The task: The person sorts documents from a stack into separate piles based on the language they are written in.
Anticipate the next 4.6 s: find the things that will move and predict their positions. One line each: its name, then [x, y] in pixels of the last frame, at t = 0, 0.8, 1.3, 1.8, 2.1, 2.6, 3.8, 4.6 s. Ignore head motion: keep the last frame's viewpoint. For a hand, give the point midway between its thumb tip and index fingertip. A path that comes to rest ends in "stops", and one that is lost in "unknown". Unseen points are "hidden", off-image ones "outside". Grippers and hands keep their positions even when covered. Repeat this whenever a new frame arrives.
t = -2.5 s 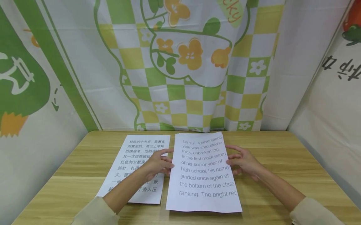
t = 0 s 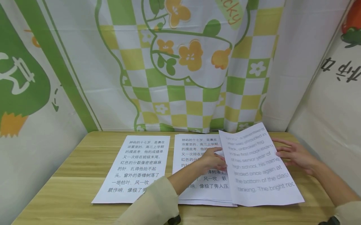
white sheet with English text: [253, 164] [263, 165] stops
left hand: [219, 156] [230, 162] [230, 160] [230, 160] [229, 160] [228, 160] [193, 148] [171, 146]
right hand: [266, 145] [274, 147] [272, 152] [276, 154] [275, 155] [275, 153] [229, 150] [221, 151]

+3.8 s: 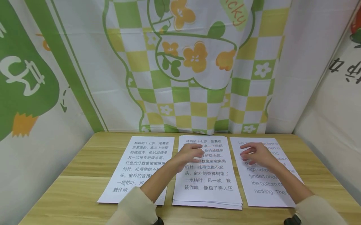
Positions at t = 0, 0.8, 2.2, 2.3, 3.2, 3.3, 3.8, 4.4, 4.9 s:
left hand: [198, 149] [175, 147] [175, 149] [175, 149] [175, 148] [175, 149] [178, 152] stops
right hand: [234, 152] [225, 152] stops

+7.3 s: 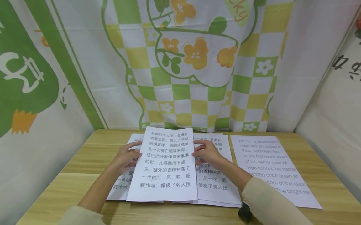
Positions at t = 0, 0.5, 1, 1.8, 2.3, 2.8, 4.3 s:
white sheet with Chinese text: [166, 161] [159, 163] [150, 163] [143, 165] stops
left hand: [138, 148] [130, 147] [124, 147] [117, 151] [119, 153] [117, 152] [158, 141]
right hand: [188, 147] [180, 149] [173, 151] [166, 155] [167, 156] [167, 155] [212, 149]

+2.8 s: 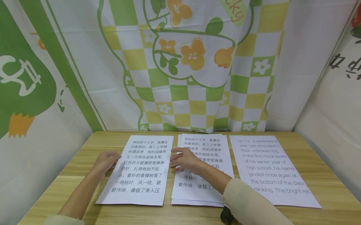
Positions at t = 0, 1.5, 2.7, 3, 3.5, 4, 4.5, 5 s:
left hand: [116, 153] [156, 142] [171, 151] [171, 151] [170, 150] [170, 149] [171, 148] [174, 152]
right hand: [166, 157] [211, 149] [228, 149] [228, 148] [227, 149] [227, 148] [225, 149] [223, 152]

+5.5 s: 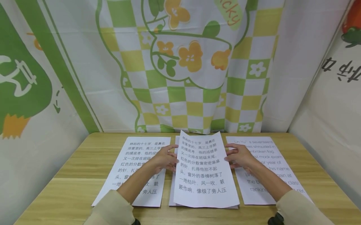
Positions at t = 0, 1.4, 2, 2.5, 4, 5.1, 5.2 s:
white sheet with Chinese text: [203, 168] [198, 159] [185, 159] [177, 161] [154, 165] [140, 168] [139, 169]
left hand: [174, 153] [166, 146] [154, 148] [147, 151] [126, 151] [113, 154] [112, 155]
right hand: [219, 152] [217, 143] [204, 142] [198, 143] [176, 153] [164, 161] [163, 161]

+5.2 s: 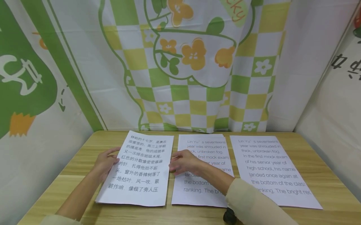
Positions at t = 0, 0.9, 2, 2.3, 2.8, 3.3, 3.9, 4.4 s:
left hand: [116, 153] [116, 154] [140, 150] [150, 148] [166, 152] stops
right hand: [166, 160] [166, 159] [192, 156] [204, 153] [223, 152] [229, 153] stops

